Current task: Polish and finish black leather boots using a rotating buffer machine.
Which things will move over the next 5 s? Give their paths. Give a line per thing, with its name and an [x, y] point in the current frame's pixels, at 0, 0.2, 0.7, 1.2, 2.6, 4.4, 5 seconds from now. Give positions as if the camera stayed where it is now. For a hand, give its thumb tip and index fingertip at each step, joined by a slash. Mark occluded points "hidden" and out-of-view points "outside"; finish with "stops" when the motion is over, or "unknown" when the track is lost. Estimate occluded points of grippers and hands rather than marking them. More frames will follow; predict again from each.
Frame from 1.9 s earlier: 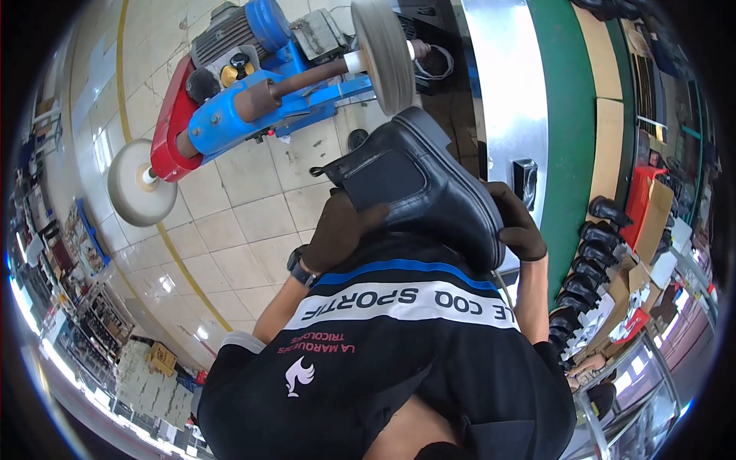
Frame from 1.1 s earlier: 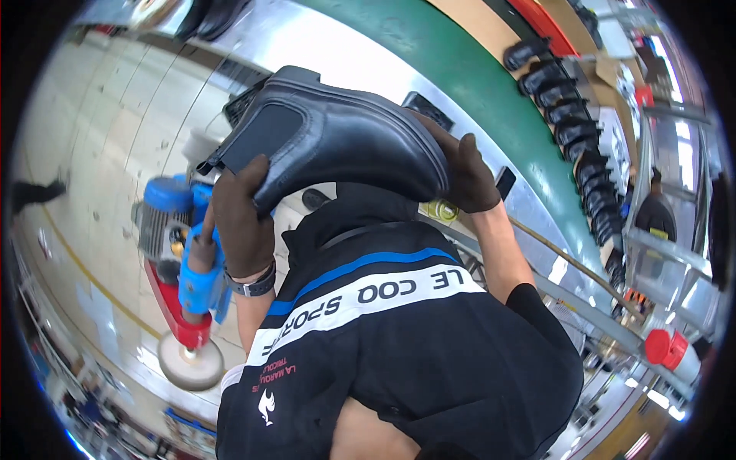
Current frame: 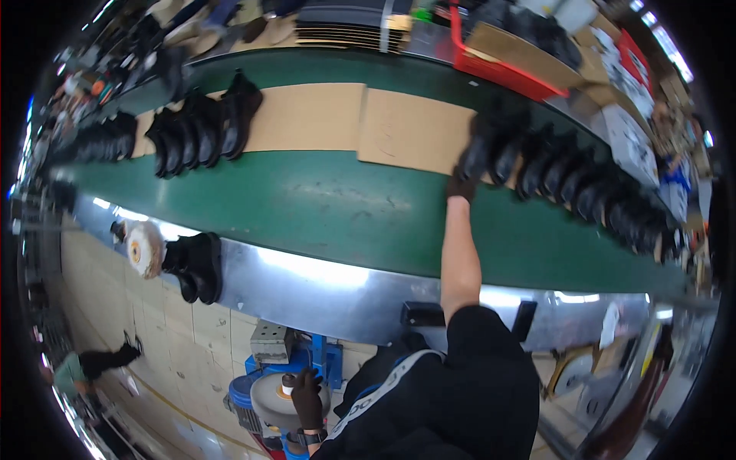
black leather ankle boot: [481, 144] [498, 152] stops
black leather ankle boot: [239, 113] [239, 113] [251, 116] [305, 336] [340, 451] [320, 431] [368, 432]
black polishing wax block: [423, 314] [423, 314] [423, 314] [423, 314] [357, 358] [395, 288] [435, 318]
left hand: [312, 380]/[314, 371] [328, 385]/[330, 379] [335, 407]/[333, 399] [313, 342]/[275, 329] outside/[297, 459] [284, 448]/[276, 430] [325, 418]/[322, 399]
right hand: [458, 167]/[471, 164] [406, 180]/[409, 174] [267, 104]/[269, 93] [353, 247]/[357, 247] [370, 364]/[348, 335] [395, 302]/[399, 274] [455, 414]/[417, 385]

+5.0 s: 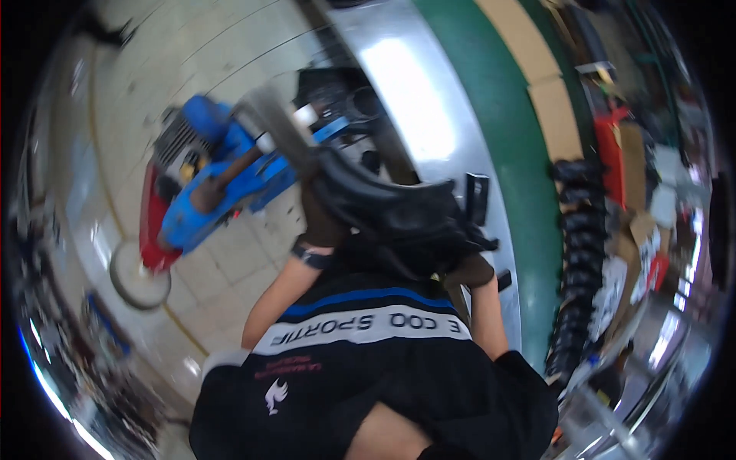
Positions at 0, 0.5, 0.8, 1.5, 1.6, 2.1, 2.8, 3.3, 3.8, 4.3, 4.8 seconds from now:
black leather ankle boot: [397, 216] [371, 196] [354, 179] [348, 220] [342, 214] [342, 224] [371, 188] [324, 197] [339, 190] [351, 202] [352, 200]
left hand: [327, 171]/[338, 153] [300, 171]/[330, 157] [296, 144]/[317, 135] [297, 181]/[325, 175] [307, 178]/[330, 174] [315, 175]/[342, 169] [331, 167]/[329, 164] [263, 172]/[262, 171] [366, 124]/[364, 121] [332, 208]/[320, 196] [323, 166]/[322, 166]
right hand: [438, 293]/[430, 231] [379, 218]/[371, 213] [348, 181]/[338, 185] [368, 258]/[350, 203] [353, 243]/[338, 193] [359, 258]/[342, 207] [370, 204]/[371, 195] [361, 180]/[351, 192] [328, 227]/[331, 194] [350, 196]/[340, 204] [341, 182]/[333, 191]

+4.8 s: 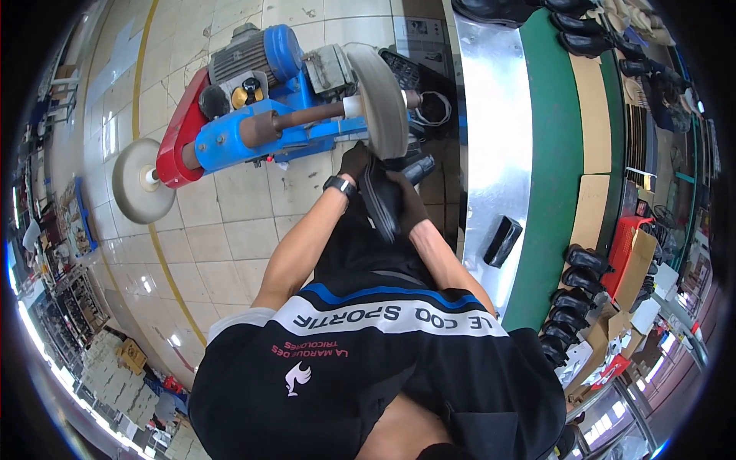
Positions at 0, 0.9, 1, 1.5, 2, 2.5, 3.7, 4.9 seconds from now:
black leather ankle boot: [389, 193] [381, 202] [382, 207] [415, 206] [410, 195] [395, 196] [370, 168] [394, 237]
left hand: [372, 149]/[369, 148] [350, 189]/[347, 180] [356, 189]/[357, 175] [381, 170]/[374, 150] [391, 164]/[400, 140] [360, 136]/[385, 162] [346, 162]/[349, 160] [362, 217]/[366, 175]
right hand: [392, 174]/[378, 178] [390, 261]/[410, 199] [403, 264]/[413, 201] [438, 232]/[415, 214] [442, 195]/[441, 181] [431, 186]/[420, 177] [395, 146]/[380, 155] [438, 259]/[432, 225]

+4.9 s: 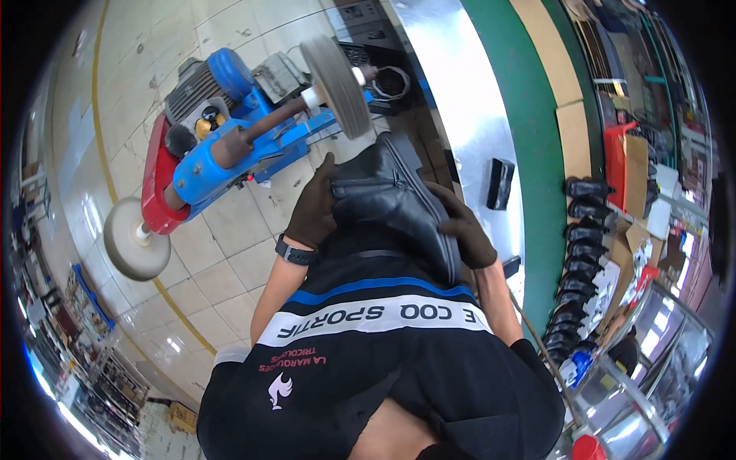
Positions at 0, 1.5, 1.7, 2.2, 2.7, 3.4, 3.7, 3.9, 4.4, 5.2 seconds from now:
black leather ankle boot: [391, 205] [578, 144] [595, 154] [577, 169] [577, 171] [584, 181] stops
black leather ankle boot: outside outside outside outside outside outside [535, 18] [543, 38] [472, 180] [385, 161]
left hand: [355, 199]/[346, 158] [557, 254]/[582, 232] [538, 191]/[560, 173] [369, 132]/[382, 123] [345, 147]/[340, 143] [373, 135]/[367, 129] [462, 31]/outside [527, 29]/outside [398, 124]/[416, 126] [335, 128]/[356, 126]
right hand: [442, 216]/[425, 187] [525, 108]/[550, 118] [571, 141]/[575, 153] [563, 167]/[569, 182] [562, 169]/[573, 189] outside [581, 24]/[577, 26] [603, 52]/[599, 49] [516, 199]/[501, 184] [386, 160]/[373, 164]

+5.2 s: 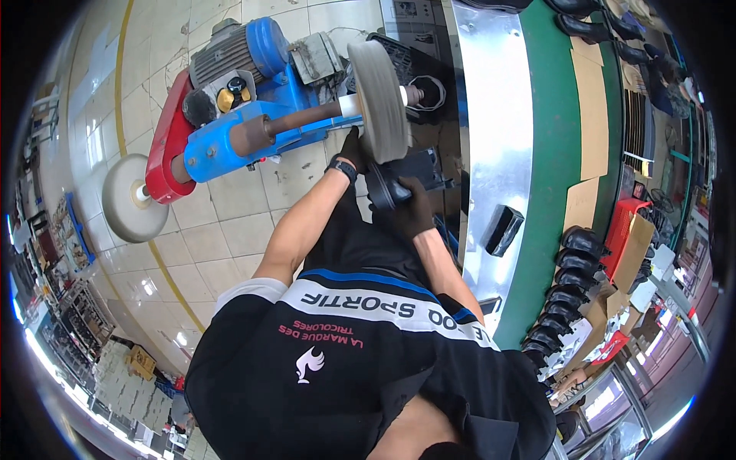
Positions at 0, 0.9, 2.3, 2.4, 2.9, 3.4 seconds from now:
black leather ankle boot: [403, 178] [368, 181] [419, 195] [421, 199] [369, 190] [407, 177]
left hand: [361, 128]/[382, 132] [371, 155]/[404, 162] [375, 134]/[387, 129] [375, 138]/[387, 134] [366, 146]/[390, 145] [366, 163]/[368, 162]
right hand: [404, 181]/[391, 181] [381, 197]/[369, 160] [412, 226]/[416, 204] [417, 230]/[420, 206] [390, 200]/[370, 170] [426, 175]/[413, 179]

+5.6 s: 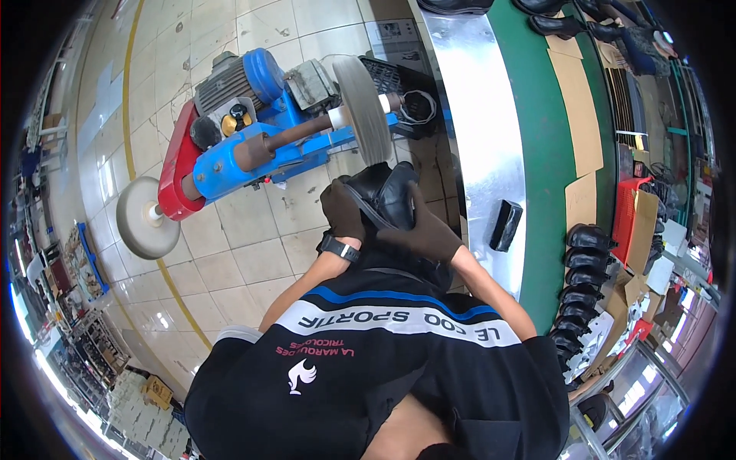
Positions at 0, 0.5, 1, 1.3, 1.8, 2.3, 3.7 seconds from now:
black leather ankle boot: [383, 195] [394, 204] [405, 200] [383, 204] [377, 178] [356, 179] [573, 218]
left hand: [343, 181]/[347, 183] [366, 166]/[378, 169] [363, 153]/[391, 153] [342, 170]/[363, 167] [348, 154]/[356, 158] [323, 172]/[327, 168] [470, 131]/[461, 138]
right hand: [387, 236]/[409, 187] [407, 221]/[408, 196] [435, 195]/[435, 183] [404, 205]/[410, 184] [407, 152]/[378, 160] [367, 196]/[373, 186] [556, 225]/[558, 225]

